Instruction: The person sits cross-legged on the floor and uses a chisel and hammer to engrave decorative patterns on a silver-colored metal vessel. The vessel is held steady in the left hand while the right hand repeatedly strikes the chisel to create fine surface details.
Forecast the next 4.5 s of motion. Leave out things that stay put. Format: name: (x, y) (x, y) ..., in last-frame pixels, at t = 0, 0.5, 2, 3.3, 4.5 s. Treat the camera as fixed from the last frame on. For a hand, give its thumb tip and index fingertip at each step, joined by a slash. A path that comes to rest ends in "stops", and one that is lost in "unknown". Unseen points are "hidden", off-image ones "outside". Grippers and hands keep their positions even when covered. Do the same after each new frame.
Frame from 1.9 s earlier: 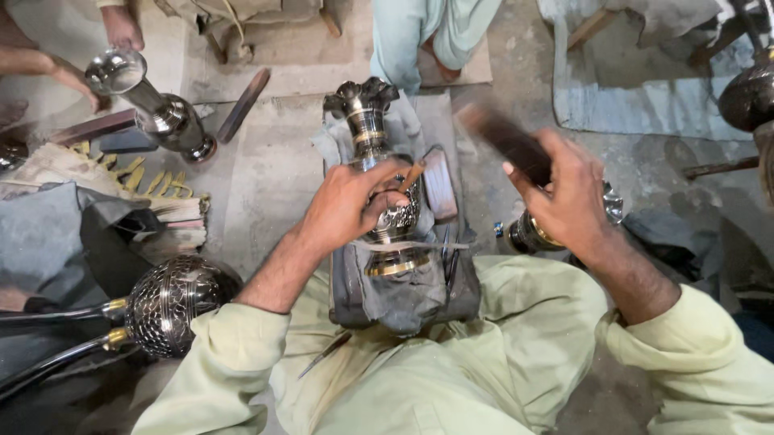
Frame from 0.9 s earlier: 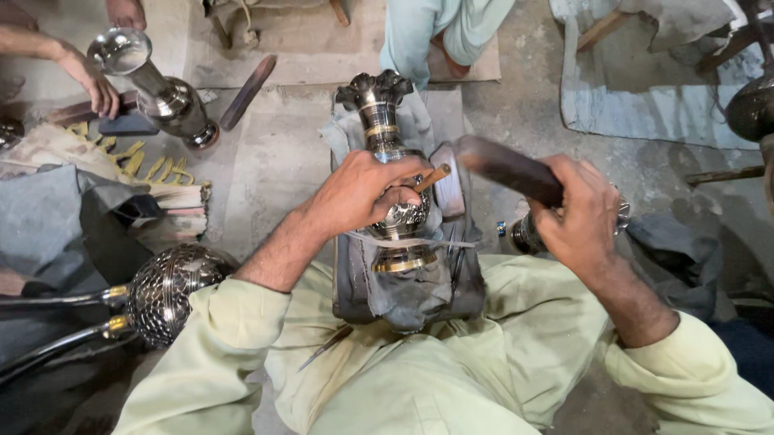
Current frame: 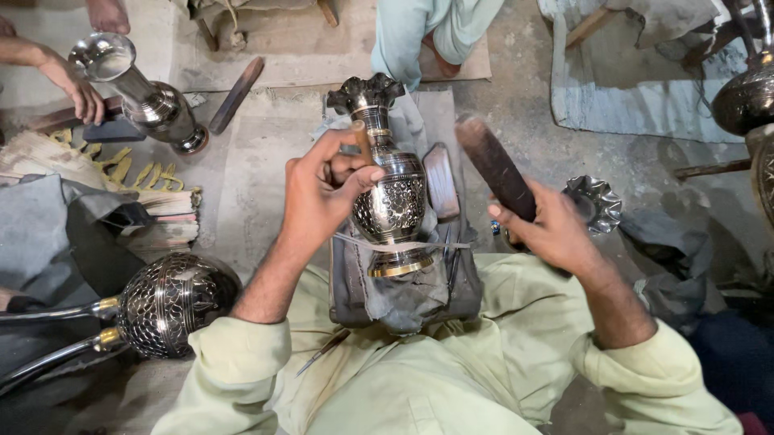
dark wooden striking stick: (510, 190) (493, 215) (518, 153) (539, 136) (552, 144)
small orange-handled chisel: (364, 147) (394, 158) (422, 167) stops
left hand: (379, 171)/(364, 134) (403, 183)/(396, 148) (419, 189)/(419, 160) stops
right hand: (490, 216)/(501, 195) (476, 233)/(471, 215) (516, 176)/(524, 149) (503, 172)/(515, 145) (511, 177)/(527, 157)

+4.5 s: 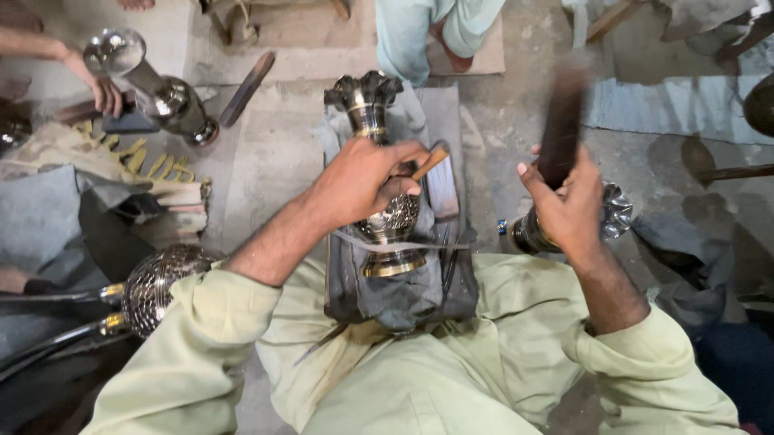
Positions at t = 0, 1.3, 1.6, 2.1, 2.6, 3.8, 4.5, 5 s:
dark wooden striking stick: (560, 143) (562, 142) (519, 146) (564, 128) (533, 163) (486, 111) (454, 91) (476, 112)
small orange-handled chisel: (426, 167) (419, 169) (420, 165) (421, 169) (423, 172) (373, 160) (381, 158) (390, 155)
left hand: (418, 190)/(420, 162) (412, 188)/(414, 159) (413, 185)/(417, 156) (415, 187)/(422, 155) (415, 191)/(424, 162) (387, 177)/(367, 152) (396, 174)/(376, 145) (398, 178)/(380, 152)
right hand: (518, 176)/(534, 157) (513, 173)/(529, 153) (516, 168)/(524, 141) (520, 164)/(535, 141) (518, 173)/(536, 154) (470, 128)/(449, 82) (466, 116)/(454, 83) (462, 127)/(458, 89)

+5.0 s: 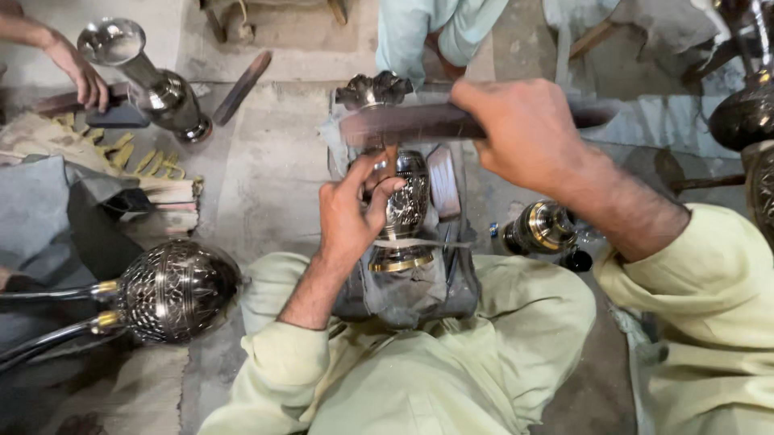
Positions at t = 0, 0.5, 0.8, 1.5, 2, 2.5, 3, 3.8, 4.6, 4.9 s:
dark wooden striking stick: (478, 121) (474, 124) (457, 109) (467, 118) (498, 175) (499, 283) (494, 197) (500, 128) (463, 114) (468, 124)
small orange-handled chisel: (391, 162) (393, 168) (393, 171) (398, 171) (322, 173) (332, 192) (386, 160) stops
left hand: (398, 185)/(381, 159) (396, 187)/(385, 159) (399, 190)/(386, 157) (400, 189)/(393, 154) (342, 194)/(328, 171) (351, 215)/(337, 192) (392, 184)/(384, 150) (393, 181)/(379, 150) stops
right hand: (463, 135)/(461, 98) (471, 138)/(461, 108) (468, 132)/(466, 97) (475, 137)/(479, 108) (481, 209)/(495, 195) (487, 275)/(476, 264) (481, 226)/(486, 207) (489, 141)/(481, 103) (465, 140)/(476, 112) (462, 142)/(465, 115)

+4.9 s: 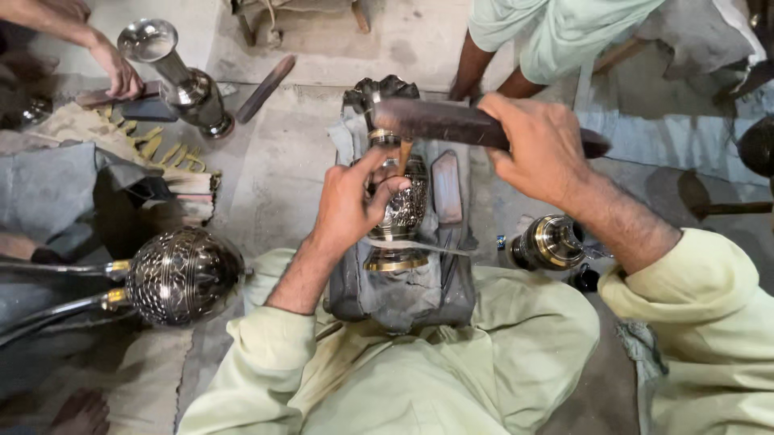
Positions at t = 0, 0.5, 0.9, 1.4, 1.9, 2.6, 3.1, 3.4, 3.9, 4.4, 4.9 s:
dark wooden striking stick: (490, 128) (488, 112) (528, 132) (492, 125) (518, 136) (513, 126) (519, 132) (518, 119) (521, 180) (495, 252) (537, 221)
small orange-handled chisel: (404, 158) (397, 165) (393, 162) (403, 170) (406, 167) (411, 170) (411, 172) (406, 167) (360, 137) (440, 189) (445, 186)
left hand: (406, 182)/(396, 149) (404, 185)/(394, 147) (400, 181)/(388, 151) (406, 191)/(400, 157) (406, 189)/(398, 162) (414, 190)/(406, 155) (410, 191)/(407, 158) (405, 191)/(399, 157) (378, 160)/(368, 132) (429, 208)/(444, 179) (433, 204)/(444, 179)
right hand: (482, 145)/(488, 118) (494, 137)/(501, 106) (513, 148)/(496, 113) (487, 150)/(501, 125) (508, 149)/(509, 124) (511, 143)/(529, 125) (521, 150)/(538, 125) (516, 136)/(533, 106) (507, 213)/(517, 196) (473, 266)/(480, 250) (521, 228)/(539, 196)

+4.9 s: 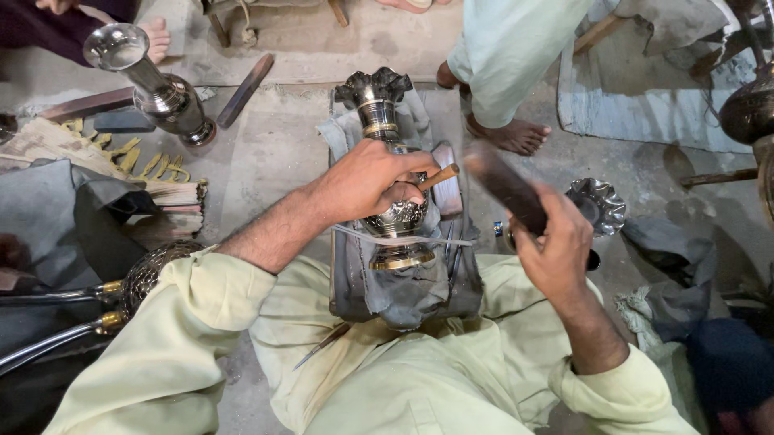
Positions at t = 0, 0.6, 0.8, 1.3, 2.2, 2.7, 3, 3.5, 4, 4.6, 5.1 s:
dark wooden striking stick: (527, 208) (540, 204) (541, 204) (520, 210) (526, 215) (507, 226) (504, 222) (502, 214) (534, 201) (544, 196) (517, 211)
right hand: (513, 216)/(527, 184) (513, 210)/(533, 188) (513, 211)/(534, 191) (513, 219)/(529, 193) (516, 218)/(533, 199) (487, 246)/(495, 223) (485, 242)/(491, 223) (482, 227)/(493, 212) (509, 211)/(527, 186) (505, 206)/(525, 188) (506, 210)/(525, 198)

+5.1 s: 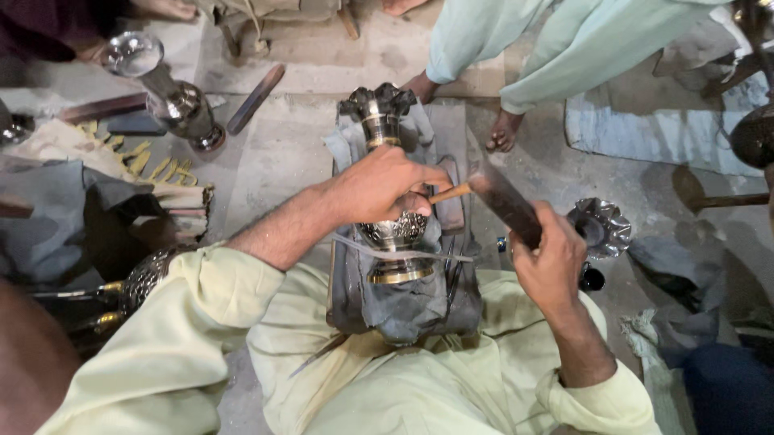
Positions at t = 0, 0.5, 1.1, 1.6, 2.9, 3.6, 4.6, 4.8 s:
dark wooden striking stick: (522, 220) (533, 221) (448, 269) (457, 246) (510, 127) (507, 98) (511, 112) (516, 119)
small orange-handled chisel: (446, 195) (443, 191) (330, 175) (335, 174) (399, 153) (401, 153) (408, 150) (411, 152)
left hand: (430, 212)/(442, 190) (418, 205)/(443, 185) (345, 197)/(337, 175) (351, 195)/(341, 173) (408, 172)/(389, 146) (412, 167)/(393, 138) (414, 173)/(401, 145) (411, 177)/(401, 149)
right hand: (511, 219)/(530, 207) (525, 237)/(531, 210) (435, 280)/(451, 266) (433, 282)/(447, 264) (501, 145)/(488, 97) (511, 122)/(510, 82) (507, 134)/(512, 103) (514, 137)/(507, 105)

